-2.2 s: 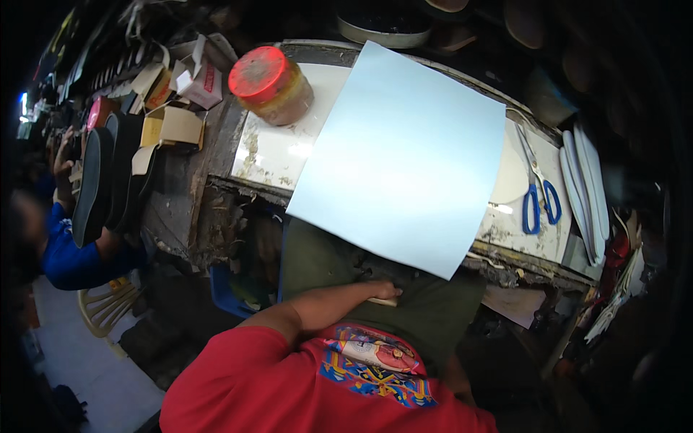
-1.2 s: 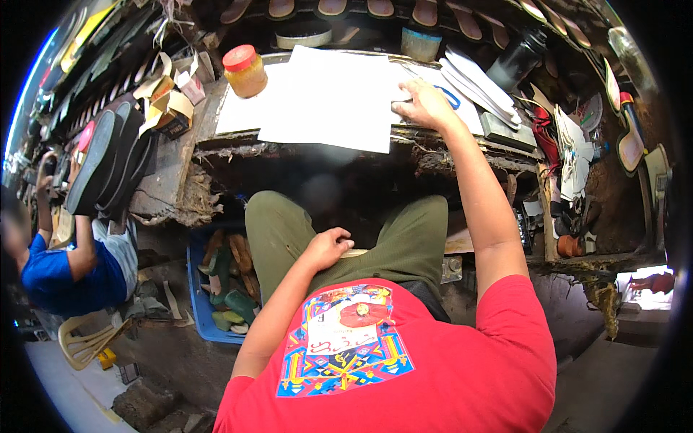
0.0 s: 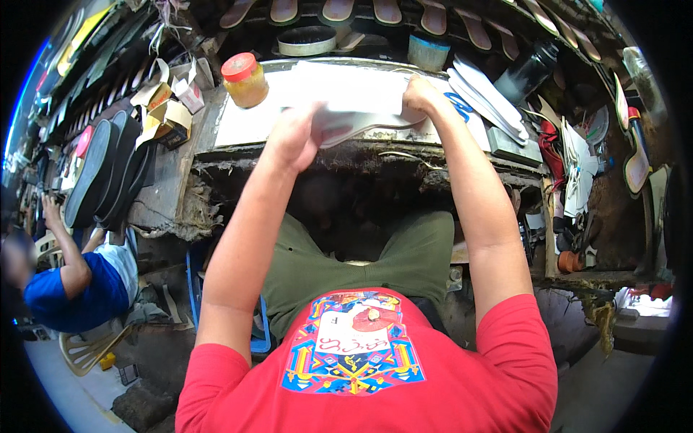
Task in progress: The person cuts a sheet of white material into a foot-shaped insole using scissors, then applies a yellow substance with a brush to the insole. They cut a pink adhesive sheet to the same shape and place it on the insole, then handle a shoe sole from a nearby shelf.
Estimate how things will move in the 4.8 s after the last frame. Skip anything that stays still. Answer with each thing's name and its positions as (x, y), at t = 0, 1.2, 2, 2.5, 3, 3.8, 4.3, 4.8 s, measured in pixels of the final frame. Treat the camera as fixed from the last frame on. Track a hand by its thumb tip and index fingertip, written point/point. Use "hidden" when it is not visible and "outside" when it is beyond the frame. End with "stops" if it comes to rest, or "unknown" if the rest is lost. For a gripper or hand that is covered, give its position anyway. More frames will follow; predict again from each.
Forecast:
large white sheet: (352, 89) (346, 95) (333, 95) (331, 98) (340, 112) stops
glass jar of yellow glue: (247, 87) (247, 87) (247, 87) (247, 87) (247, 87) (258, 107) (261, 109) (263, 105)
red jar lid: (238, 66) (238, 66) (238, 66) (238, 66) (238, 66) (239, 84) (246, 86) (251, 76)
white insole with pink printed back: (374, 121) hidden (400, 116) (463, 112) (379, 107) stops
left hand: (322, 96)/(335, 91) (361, 153)/(346, 143) (361, 148)/(343, 128) (336, 130)/(356, 135) (253, 105)/(221, 91) (275, 111)/(257, 100) (279, 107)/(263, 85) (284, 103)/(267, 84)
right hand: (392, 100)/(408, 95) (410, 110)/(410, 104) (403, 138)/(392, 103) (497, 129)/(486, 112) (336, 73)/(342, 59) (236, 94)/(248, 78) (240, 101)/(250, 80) (241, 83)/(261, 69)

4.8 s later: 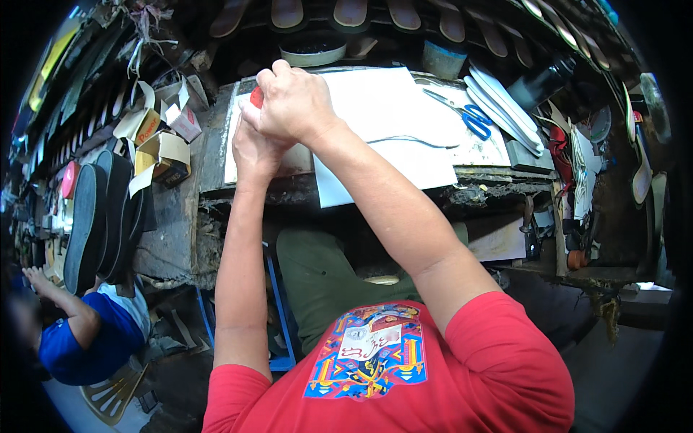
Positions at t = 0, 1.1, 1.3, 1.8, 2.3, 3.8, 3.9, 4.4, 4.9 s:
glass jar of yellow glue: (273, 128) (266, 108) (259, 105) stops
red jar lid: (258, 97) (426, 74) (443, 75) (447, 86) stops
left hand: (295, 124)/(273, 102) (299, 124)/(241, 102) (295, 123)/(225, 100) (271, 251)/(274, 256) (269, 237)/(252, 239) (283, 236)/(281, 238) (282, 241)/(280, 243) (273, 244)/(279, 248) (277, 248)/(272, 245)
right hand: (246, 106)/(268, 87) (450, 46)/(465, 42) (443, 76)/(449, 64) (448, 154)/(439, 157) (302, 248)/(305, 248) (301, 228)/(297, 231) stops

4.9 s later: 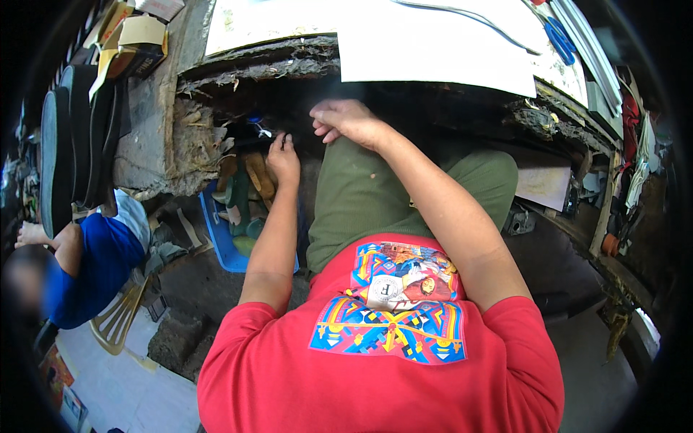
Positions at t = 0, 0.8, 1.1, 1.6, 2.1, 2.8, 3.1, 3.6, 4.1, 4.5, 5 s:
green-handled toothbrush: (271, 136) (287, 169) (330, 142) (615, 328) (567, 238) (643, 313) (613, 180) outside outside hidden hidden
white insole with pink printed back: (476, 11) (476, 11) (476, 11) (476, 11) (476, 11) (476, 11) (476, 11) (476, 11) (476, 11) outside (430, 3)
left hand: (287, 137)/(282, 133) (300, 200)/(308, 182) (312, 204)/(320, 189) (407, 214)/(422, 202) (395, 168)/(393, 158) (407, 153)/(402, 155) (353, 100)/(343, 117) (351, 49)/(338, 43) (411, 9)/outside (413, 15)/outside (383, 33)/(353, 3)
right hand: (314, 114)/(311, 117) (283, 168)/(296, 177) (342, 160)/(343, 165) (605, 323)/(603, 318) (561, 252)/(550, 246) (638, 302)/(641, 289) (608, 193)/(602, 176) outside outside unknown

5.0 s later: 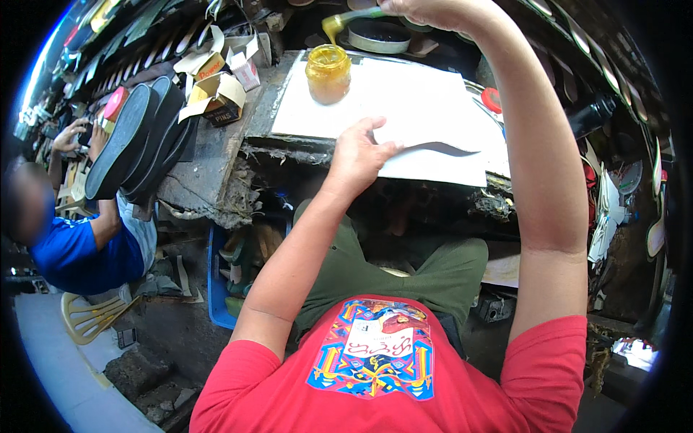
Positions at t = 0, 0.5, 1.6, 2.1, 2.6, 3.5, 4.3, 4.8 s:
green-handled toothbrush: (370, 13) (486, 152) (479, 158) (489, 169) (492, 171) (403, 217) (474, 165) (444, 169)
white insole with pink printed back: (428, 128) (414, 161) (411, 168) (412, 168) (411, 164) (414, 164) (415, 168) (413, 171)
left hand: (396, 147)/(381, 122) (375, 183)/(376, 174) (375, 193)/(372, 188) (370, 193)/(368, 188) (360, 187)/(363, 180) (361, 189)/(369, 187) (367, 195)/(369, 194) (361, 199)/(365, 197)
right hand: (394, 18)/(391, 18) (505, 170)/(498, 166) (479, 175)/(472, 165) (494, 188)/(494, 174) (491, 200)/(491, 185) (448, 222)/(440, 208) (481, 184)/(477, 173) (472, 179)/(467, 173)

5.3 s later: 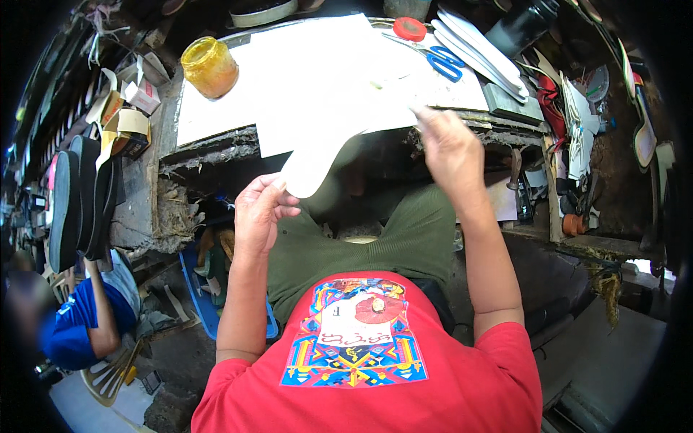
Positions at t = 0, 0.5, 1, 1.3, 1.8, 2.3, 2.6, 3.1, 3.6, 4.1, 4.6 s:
green-handled toothbrush: (409, 105) (418, 55) (204, 50) (200, 23) (250, 45) (346, 126) (375, 106) (315, 123) (323, 139) (345, 110) (338, 140)
white insole with pink printed back: (330, 132) (324, 129) (336, 103) (346, 96) stops
left hand: (279, 179)/(286, 176) (269, 162)/(277, 159) (277, 112)/(278, 114) (251, 135)/(256, 137) (255, 146)/(272, 142) (258, 142)/(271, 135) stops
right hand: (423, 126)/(417, 112) (437, 83)/(430, 63) (205, 30)/(210, 29) outside (273, 29)/(262, 25) (371, 138)/(362, 124) (379, 122)/(371, 109) (341, 133)/(330, 122) (354, 147)/(346, 134) (356, 133)/(348, 118) (359, 156)/(349, 141)

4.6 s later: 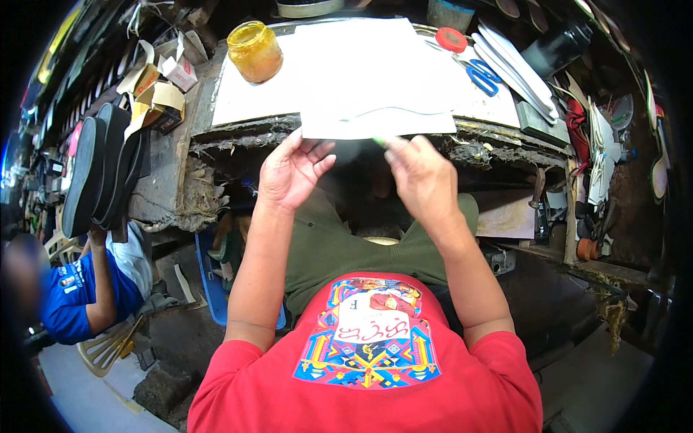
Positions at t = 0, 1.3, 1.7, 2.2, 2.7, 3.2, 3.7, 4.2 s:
green-handled toothbrush: (377, 139) (441, 48) (443, 39) (538, 74) (472, 107) (363, 124) (342, 130) (344, 120)
white insole with pink printed back: (390, 97) (305, 103) (277, 96) (313, 85) (320, 82) (318, 91) stops
white insole: hidden (409, 69) (408, 72) (453, 70) stops
left hand: (294, 136)/(311, 127) (266, 152)/(298, 144) (231, 134)/(279, 125) (276, 108)/(319, 105) (287, 106)/(331, 107) (275, 133)/(320, 138) (291, 145)/(302, 143) (294, 144)/(303, 144)
right hand: (395, 157)/(388, 141) (429, 64)/(447, 63) (432, 60)/(440, 58) (514, 78)/(526, 87) (452, 127)/(454, 130) (355, 148)/(356, 148) (335, 148)/(344, 139) (335, 139)/(346, 138)

